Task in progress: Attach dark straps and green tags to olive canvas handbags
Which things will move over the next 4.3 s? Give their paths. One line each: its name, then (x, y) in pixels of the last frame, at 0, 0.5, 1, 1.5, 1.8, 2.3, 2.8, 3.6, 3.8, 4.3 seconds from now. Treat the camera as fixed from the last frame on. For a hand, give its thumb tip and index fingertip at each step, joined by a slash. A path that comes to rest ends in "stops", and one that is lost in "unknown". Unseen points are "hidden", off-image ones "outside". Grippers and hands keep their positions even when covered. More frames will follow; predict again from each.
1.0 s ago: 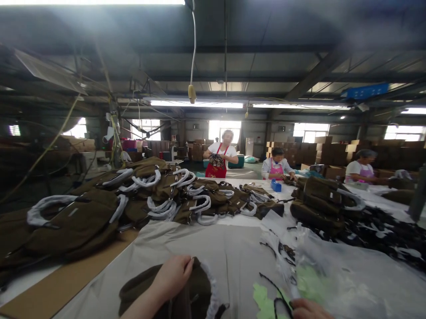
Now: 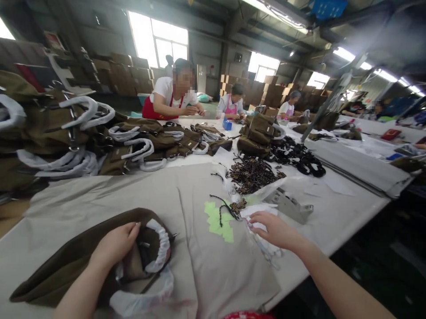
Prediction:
olive canvas handbag: (100, 261) (125, 306) (149, 313) (152, 313) (133, 318) outside outside outside outside outside
left hand: (140, 224)/(140, 233) (162, 286)/(148, 307) (198, 283)/(188, 304) (197, 297)/(197, 310) (195, 299)/(196, 301) (198, 300)/(197, 309) (184, 308)/(189, 317) (186, 310)/outside outside outside
right hand: (254, 229)/(249, 225) (259, 229)/(255, 225) (249, 239)/(247, 241) (244, 218)/(244, 218) (195, 242)/(199, 242) (210, 283)/(195, 277) (210, 303)/(221, 316) outside outside (196, 304)/(190, 310)

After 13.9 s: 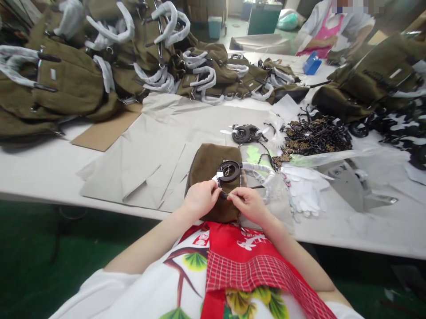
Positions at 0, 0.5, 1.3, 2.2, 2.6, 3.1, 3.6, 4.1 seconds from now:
coiled dark strap with clasps: (228, 172) (230, 177) (232, 179) (238, 185) (241, 185) (242, 183) stops
left hand: (219, 190)/(216, 195) (216, 193)/(219, 190) (218, 193)/(222, 191) (238, 187)/(233, 194) (240, 185)/(233, 190) (243, 188)/(235, 195) (245, 188)/(237, 197) (251, 199)/(243, 193)
right hand: (231, 197)/(228, 204) (231, 200)/(230, 206) (230, 198)/(229, 205) (249, 194)/(246, 203) (268, 192)/(262, 200) (259, 205)/(256, 199) (257, 203)/(255, 207) (270, 194)/(265, 196)

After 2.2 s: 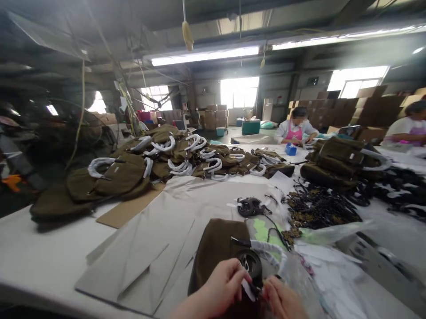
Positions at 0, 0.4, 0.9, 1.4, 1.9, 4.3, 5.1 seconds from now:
left hand: (249, 271)/(246, 282) (251, 268)/(245, 275) (254, 272)/(247, 283) (256, 272)/(251, 286) (264, 288)/(257, 281) (274, 296)/(274, 308) outside/(254, 269)
right hand: (264, 283)/(265, 301) (283, 279)/(282, 293) (281, 305)/(276, 295) (278, 302)/(278, 310) (286, 282)/(283, 286) (274, 297)/(270, 300) (286, 286)/(289, 296)

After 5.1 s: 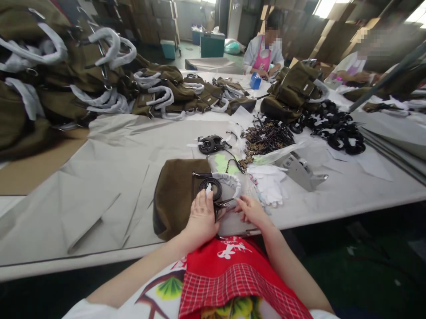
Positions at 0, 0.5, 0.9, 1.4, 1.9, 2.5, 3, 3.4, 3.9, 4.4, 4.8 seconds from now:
olive canvas handbag: (185, 195) (154, 216) (148, 223) (157, 221) (163, 215) (170, 208) (161, 216) stops
coiled dark strap with clasps: (210, 190) (183, 185) (147, 178) (167, 185) hidden hidden hidden hidden hidden hidden hidden
braided cord charm with key ring: hidden hidden hidden hidden (244, 158) (239, 165) (237, 164) (216, 205) (206, 202) (210, 205) (216, 212)
left hand: (217, 221)/(213, 193) (172, 203)/(165, 185) (121, 216)/(130, 192) (133, 204)/(137, 192) unknown
right hand: (237, 198)/(238, 202) (126, 190)/(139, 189) (202, 153)/(205, 141) (205, 191)/(207, 175) (232, 164)/(230, 165) (243, 162)/(245, 159) (246, 167)/(245, 169) (225, 180)/(229, 187) (218, 188)/(218, 191) (217, 187)/(208, 191) (215, 191)/(210, 200)

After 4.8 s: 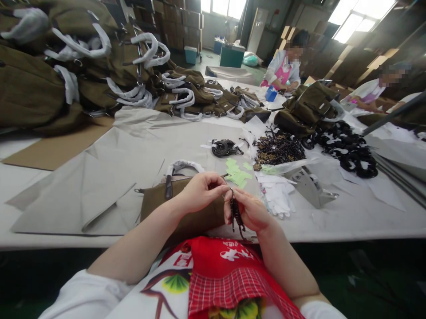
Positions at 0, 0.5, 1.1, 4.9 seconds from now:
olive canvas handbag: (180, 210) (190, 210) (188, 210) (169, 63)
braided cord charm with key ring: (236, 211) (232, 201) (207, 177) hidden
left hand: (230, 188)/(225, 193) (208, 167)/(205, 173) (205, 164)/(202, 169) (119, 2)/outside
right hand: (234, 191)/(227, 199) (230, 181)/(227, 192) (211, 177)/(210, 183) (219, 189)/(219, 197)

